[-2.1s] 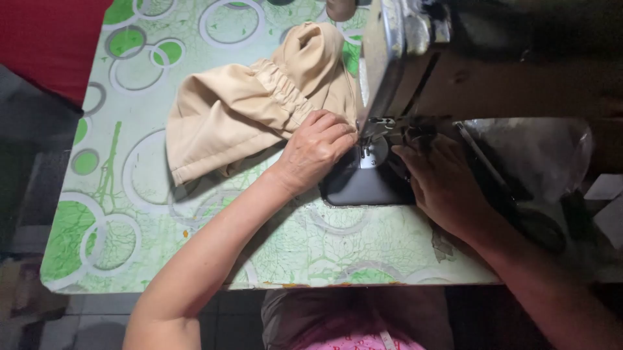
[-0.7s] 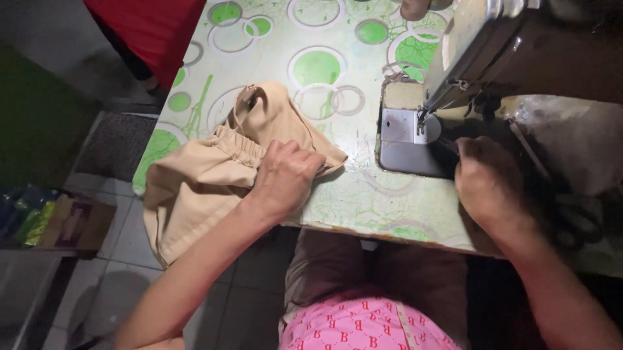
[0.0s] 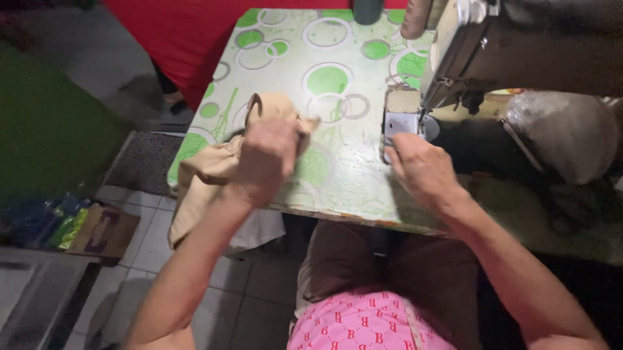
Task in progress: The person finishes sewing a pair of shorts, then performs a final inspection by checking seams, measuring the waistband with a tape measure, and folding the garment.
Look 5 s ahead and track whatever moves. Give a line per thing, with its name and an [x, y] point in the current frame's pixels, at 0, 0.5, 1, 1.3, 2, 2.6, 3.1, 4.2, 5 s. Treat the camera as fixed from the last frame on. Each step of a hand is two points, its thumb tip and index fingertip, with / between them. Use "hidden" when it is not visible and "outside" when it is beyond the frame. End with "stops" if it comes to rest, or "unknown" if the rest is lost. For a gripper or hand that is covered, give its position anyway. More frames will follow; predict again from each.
beige shorts: [229, 165] [274, 234] [303, 302] [326, 319] [303, 265] [363, 215] [350, 241] [318, 239] [343, 243]
blue thread snips: [431, 162] [415, 182] stops
left hand: [295, 136]/[295, 144] [236, 140]/[240, 128] [262, 239]/[271, 213] [264, 304]/[278, 289] [271, 261]/[276, 251] [244, 223]/[240, 217] [283, 244]/[295, 219] [259, 253]/[265, 220] [217, 250]/[221, 243]
right hand: [388, 150]/[397, 151] [265, 205]/[277, 170] [332, 226]/[330, 225] [324, 243]/[315, 234] [351, 276]/[325, 245] [491, 172]/[499, 160] [366, 251]/[364, 251] [353, 248]/[357, 252] [447, 154]/[431, 163]

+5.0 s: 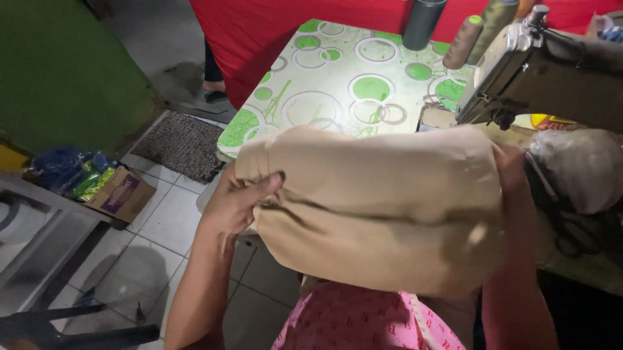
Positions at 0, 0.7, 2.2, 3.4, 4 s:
beige shorts: [380, 204] [376, 188] [375, 183] [294, 174] [322, 152]
left hand: [280, 183]/[282, 179] [298, 180]/[296, 149] [300, 173]/[292, 135] [220, 100]/[240, 77] [372, 230]/[375, 184]
right hand: [480, 148]/[464, 156] [484, 171]/[496, 155] [502, 171]/[501, 157] [401, 128]/[403, 128] [418, 117]/[408, 111]

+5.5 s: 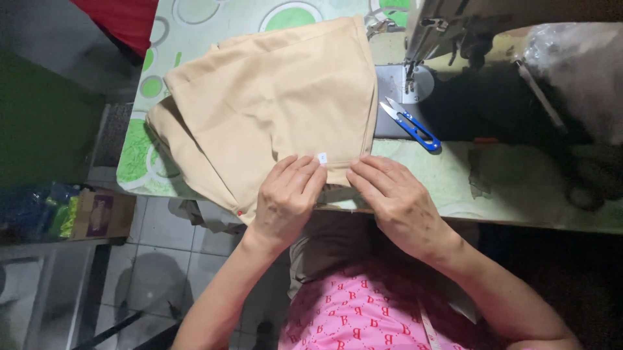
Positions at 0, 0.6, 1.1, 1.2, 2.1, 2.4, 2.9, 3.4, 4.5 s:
beige shorts: [273, 112] [272, 118] [258, 113] [261, 115] [249, 137] [263, 126] [266, 131] [273, 133] [261, 140]
left hand: [323, 170]/[326, 169] [336, 203]/[342, 191] [336, 190]/[336, 186] [336, 194]/[335, 191] [347, 209]/[344, 203] [329, 199]/[329, 195] [331, 210]/[337, 202] [325, 223]/[318, 210] [320, 214]/[287, 198]
right hand: [360, 186]/[347, 173] [383, 149]/[362, 140] [344, 148]/[324, 140] [351, 151]/[341, 150] [339, 149]/[323, 138] [360, 163]/[344, 149] [369, 185]/[339, 182] [360, 194]/[347, 183] [352, 173]/[346, 178]

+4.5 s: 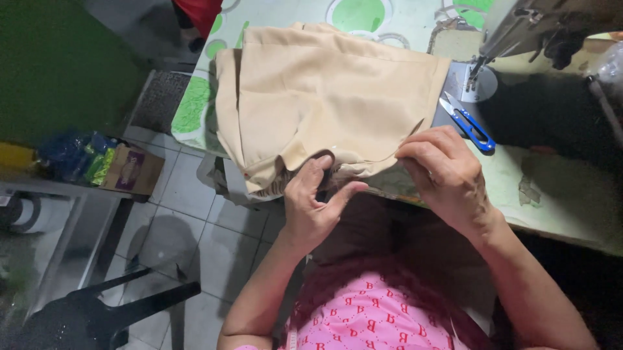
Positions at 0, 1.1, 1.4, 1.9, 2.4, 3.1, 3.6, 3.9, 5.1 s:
beige shorts: [321, 105] [317, 120] [324, 126] [309, 124] [309, 135] [301, 122] [330, 174] [329, 174] [366, 215]
left hand: [363, 184]/[334, 164] [355, 217]/[336, 212] [347, 209]/[339, 213] [256, 200]/[257, 209] [339, 256]/[345, 240] [315, 107]/[291, 79] [342, 143]/[344, 91] [363, 136]/[364, 125] [376, 200]/[383, 188]
right hand: [400, 151]/[395, 155] [420, 177]/[394, 172] [423, 185]/[397, 163] [353, 196]/[340, 185] [446, 148]/[420, 131] [445, 217]/[436, 199] [417, 192]/[435, 150] [407, 203]/[430, 154] [407, 200]/[409, 202]

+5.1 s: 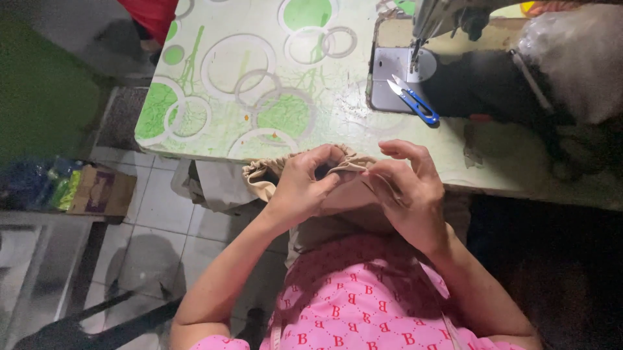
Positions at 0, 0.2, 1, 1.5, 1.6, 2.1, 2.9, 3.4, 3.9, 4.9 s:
beige shorts: [336, 190] [335, 189] [334, 195] [347, 199] [363, 201] [352, 214] [279, 238] [174, 220] [316, 214] [357, 196]
left hand: [345, 176]/[349, 163] [346, 183]/[351, 160] [276, 187]/[267, 184] [299, 203]/[271, 193] [328, 217]/[300, 199] [303, 209]/[307, 227] [181, 249]/[184, 241] [47, 151]/outside [262, 166]/[257, 154] [306, 133]/[302, 123]
right hand: [371, 169]/[372, 169] [361, 175]/[360, 172] [378, 179]/[369, 169] [407, 181]/[405, 175] [405, 180]/[404, 176] [401, 221]/[387, 201] [343, 179]/[338, 170] [293, 181]/[306, 161] [401, 171]/[408, 140] [451, 144]/[449, 134]

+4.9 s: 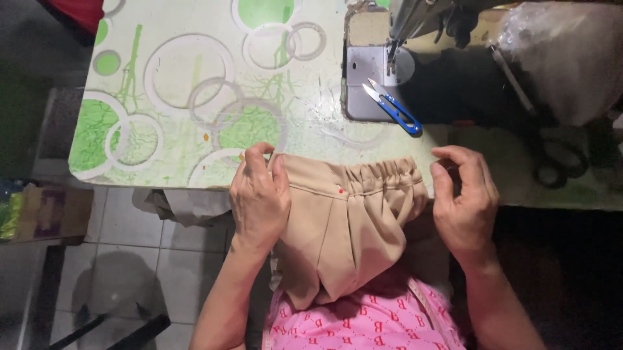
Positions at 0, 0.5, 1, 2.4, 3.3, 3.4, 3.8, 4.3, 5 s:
beige shorts: [341, 224] [335, 230] [331, 216] [315, 236] [313, 252] [313, 252] [313, 252] [313, 252] [319, 234]
pink tape measure: [428, 311] [428, 311] [428, 311] [492, 217] [402, 203] [408, 204] [327, 229] [347, 185] [370, 170]
left hand: [279, 159]/[272, 148] [287, 176]/[286, 158] [369, 224]/[354, 180] [295, 193]/[306, 181] [280, 185]/[274, 190] [275, 186]/[269, 188] [334, 222]/[316, 222] [277, 165]/[270, 165] [276, 148]/[285, 131]
right hand: [439, 162]/[436, 152] [398, 174]/[393, 170] [408, 178]/[405, 164] [523, 246]/[518, 217] [468, 192]/[453, 185] [477, 198]/[462, 191] [347, 227]/[338, 204] [380, 185]/[371, 178] [417, 171]/[409, 158]

